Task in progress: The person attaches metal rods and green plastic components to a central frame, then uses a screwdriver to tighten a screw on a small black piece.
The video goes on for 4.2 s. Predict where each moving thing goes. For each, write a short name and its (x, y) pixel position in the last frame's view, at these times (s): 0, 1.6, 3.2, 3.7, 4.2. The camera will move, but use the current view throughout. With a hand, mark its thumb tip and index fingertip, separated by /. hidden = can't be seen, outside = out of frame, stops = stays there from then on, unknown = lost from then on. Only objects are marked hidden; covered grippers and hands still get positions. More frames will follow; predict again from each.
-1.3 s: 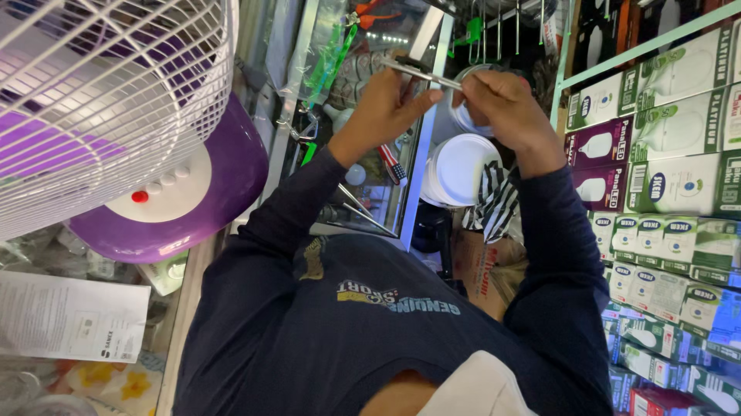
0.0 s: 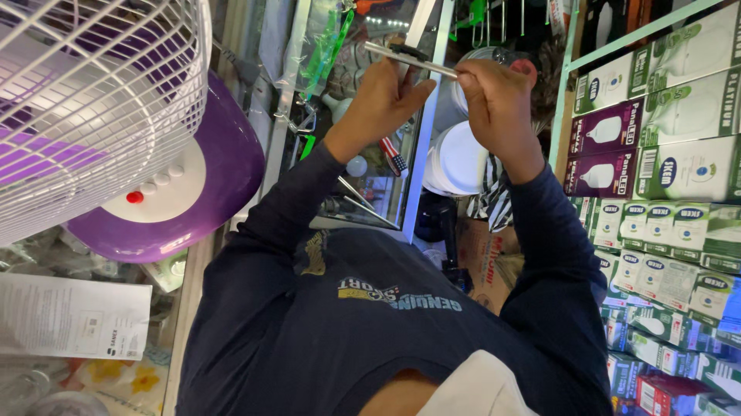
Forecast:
antenna frame with green and black plastic fittings: (376, 35) (381, 25) hidden hidden (400, 54)
thin silver metal rod: (413, 61) (402, 55) (335, 159) (344, 160) (429, 148)
right hand: (465, 72)/(460, 74) (449, 72)/(445, 80) (345, 188)/(347, 173) (363, 181)/(361, 173) (405, 158)/(393, 151)

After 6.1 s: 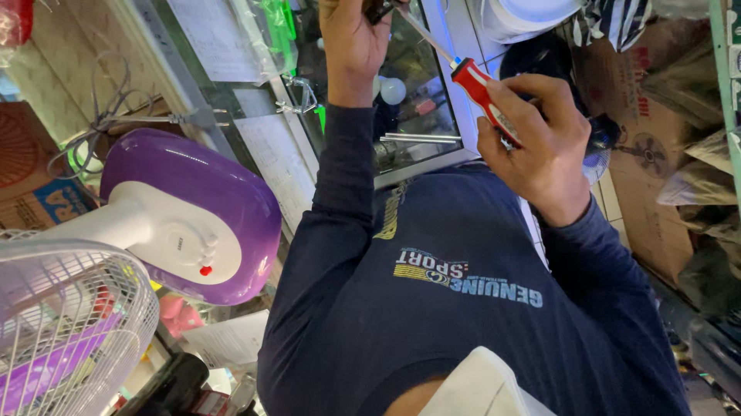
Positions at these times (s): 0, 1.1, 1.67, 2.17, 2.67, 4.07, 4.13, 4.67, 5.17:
antenna frame with green and black plastic fittings: (377, 9) (395, 11) (411, 12) (427, 13) hidden (365, 5) stops
screwdriver with American flag handle: (480, 92) (474, 75) (484, 66) (487, 74) (479, 72) (476, 82) (478, 80) (476, 71) (474, 80)
left hand: outside (397, 13)/outside unknown
right hand: (485, 116)/(494, 89) (479, 106)/(484, 70) (487, 101)/(501, 65) (492, 96)/(508, 70) (481, 104)/(481, 67) (470, 108)/(481, 64) (471, 105)/(482, 63) (477, 104)/(479, 65) (471, 107)/(479, 69)

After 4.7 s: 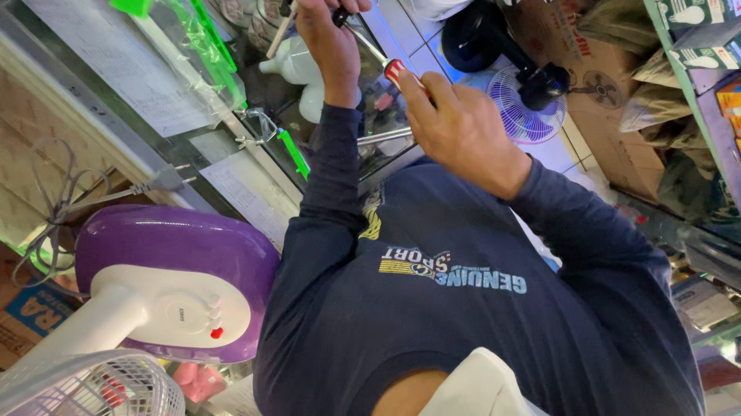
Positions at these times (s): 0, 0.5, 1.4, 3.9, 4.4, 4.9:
antenna frame with green and black plastic fittings: (284, 25) (281, 28) (282, 26) (334, 58) (330, 7) outside
thin silver metal rod: (386, 134) (386, 134) (386, 134) hidden (327, 11) outside
screwdriver with American flag handle: (402, 79) (402, 89) (408, 89) (406, 137) stops
right hand: (414, 106)/(404, 70) (409, 112)/(405, 74) (412, 102)/(407, 69) (346, 34)/(355, 25) (345, 39)/(335, 22) outside

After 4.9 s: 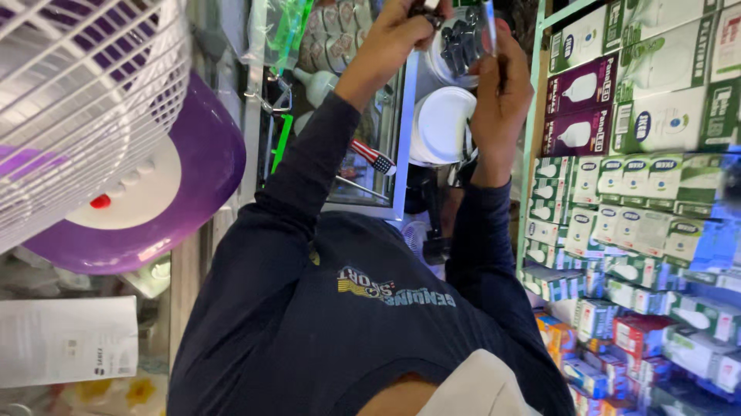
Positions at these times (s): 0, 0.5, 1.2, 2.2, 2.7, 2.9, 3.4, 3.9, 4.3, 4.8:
antenna frame with green and black plastic fittings: (426, 12) (412, 17) (415, 18) (411, 16) (411, 14) (411, 16) (418, 16) (420, 27) (418, 31) hidden
thin silver metal rod: (490, 25) (489, 35) (439, 26) (433, 24) (432, 25) (433, 28) (525, 76) (465, 77) (428, 78) (397, 78)
left hand: (430, 24)/(446, 9) (431, 16)/(449, 19) (427, 23)/(429, 32) (427, 19)/(426, 32) (427, 21)/(424, 27) (410, 11)/(415, 31) (401, 11)/(412, 29) (398, 16)/(416, 20) (403, 23)/(419, 24) (380, 18)/(392, 33)
right hand: (490, 61)/(496, 31) (494, 64)/(496, 38) (473, 47)/(463, 32) (465, 46)/(457, 29) (460, 45)/(454, 30) (460, 51)/(454, 42) (489, 73)/(489, 60) (445, 30)/(442, 16) (434, 26)/(436, 28) (398, 91)/(400, 82)

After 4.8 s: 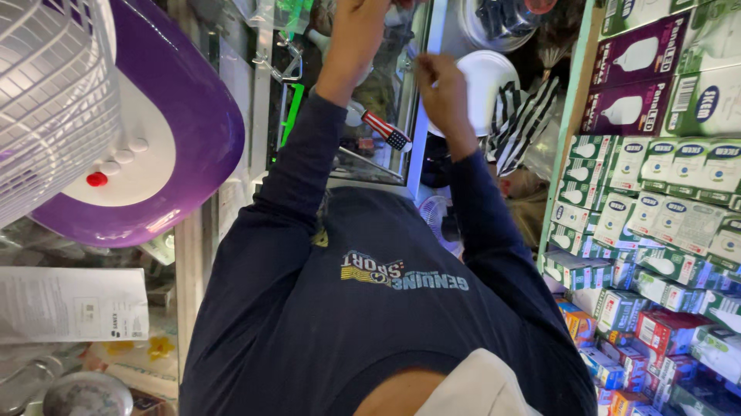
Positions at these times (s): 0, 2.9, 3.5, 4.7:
antenna frame with green and black plastic fittings: hidden outside (458, 4) outside
thin silver metal rod: (413, 52) (472, 22) (478, 42) (516, 61)
left hand: outside/(406, 1) outside outside outside
right hand: (415, 65)/(418, 56) (462, 23)/(456, 6) (456, 52)/(456, 42) (490, 62)/(498, 50)

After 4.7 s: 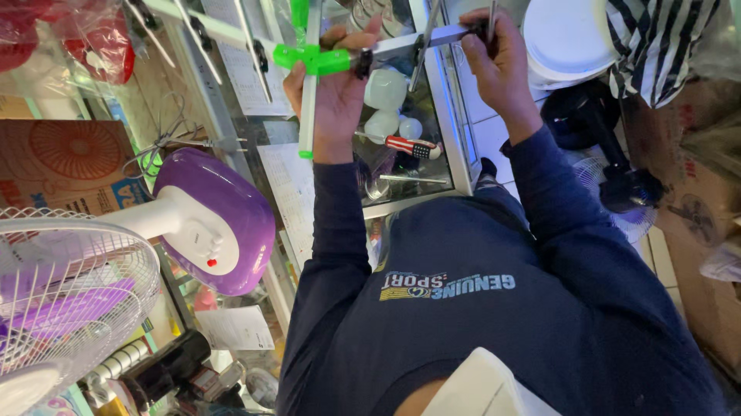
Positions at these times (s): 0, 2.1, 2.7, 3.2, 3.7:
antenna frame with green and black plastic fittings: (313, 60) (398, 114) (381, 114) (394, 112) (389, 122)
left hand: (296, 66)/(342, 30) (394, 57)/(340, 30) (383, 27)/(378, 45) (397, 28)/(391, 46) (385, 29)/(377, 45)

